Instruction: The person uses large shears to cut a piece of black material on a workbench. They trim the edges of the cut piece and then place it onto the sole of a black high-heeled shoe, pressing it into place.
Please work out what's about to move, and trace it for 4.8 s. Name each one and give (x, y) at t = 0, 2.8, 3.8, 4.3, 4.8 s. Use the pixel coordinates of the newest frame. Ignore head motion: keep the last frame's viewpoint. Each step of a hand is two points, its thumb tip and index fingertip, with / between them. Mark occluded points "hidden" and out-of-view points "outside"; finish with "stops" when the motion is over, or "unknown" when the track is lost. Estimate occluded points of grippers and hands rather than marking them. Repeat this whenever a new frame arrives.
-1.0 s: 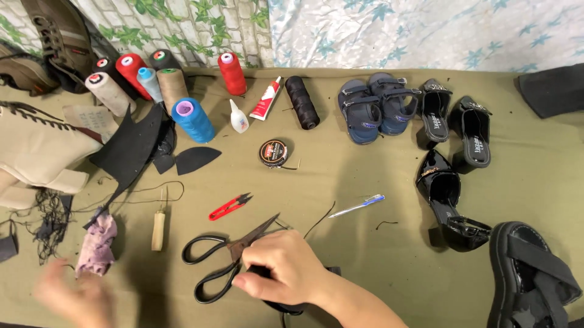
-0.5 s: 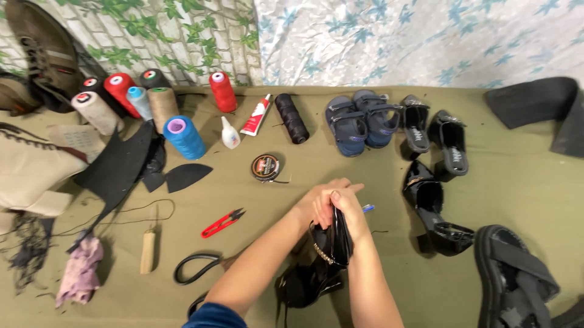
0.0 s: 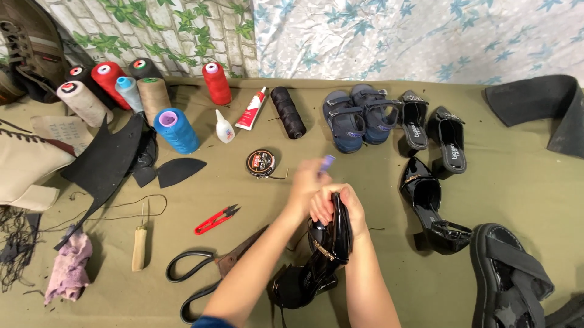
black patent high-heeled shoe: (319, 255) (316, 267) stops
clear ballpoint pen with blue cap: (324, 168) (331, 271) (323, 268) (320, 269) (322, 276)
left hand: (324, 167)/(326, 172) (302, 317)/(299, 290) (301, 313)/(301, 300) (300, 305)/(302, 290) (293, 303)/(306, 295)
right hand: (343, 187)/(331, 214) (318, 206)/(319, 237) (320, 202)/(317, 237) (321, 201)/(317, 234) (321, 197)/(319, 230)

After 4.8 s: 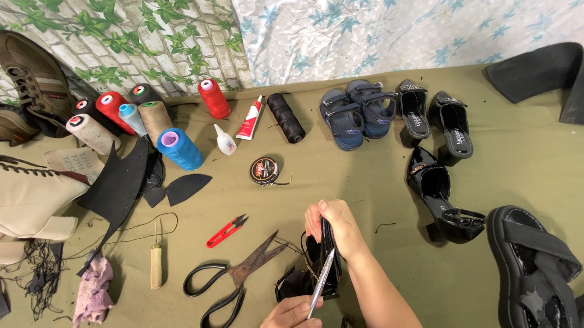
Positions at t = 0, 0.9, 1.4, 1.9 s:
clear ballpoint pen with blue cap: (321, 282) (323, 288) (322, 292) (245, 322)
left hand: (305, 309)/(318, 300) (308, 316)/(317, 304) (309, 321)/(317, 309) (277, 306)/(277, 317)

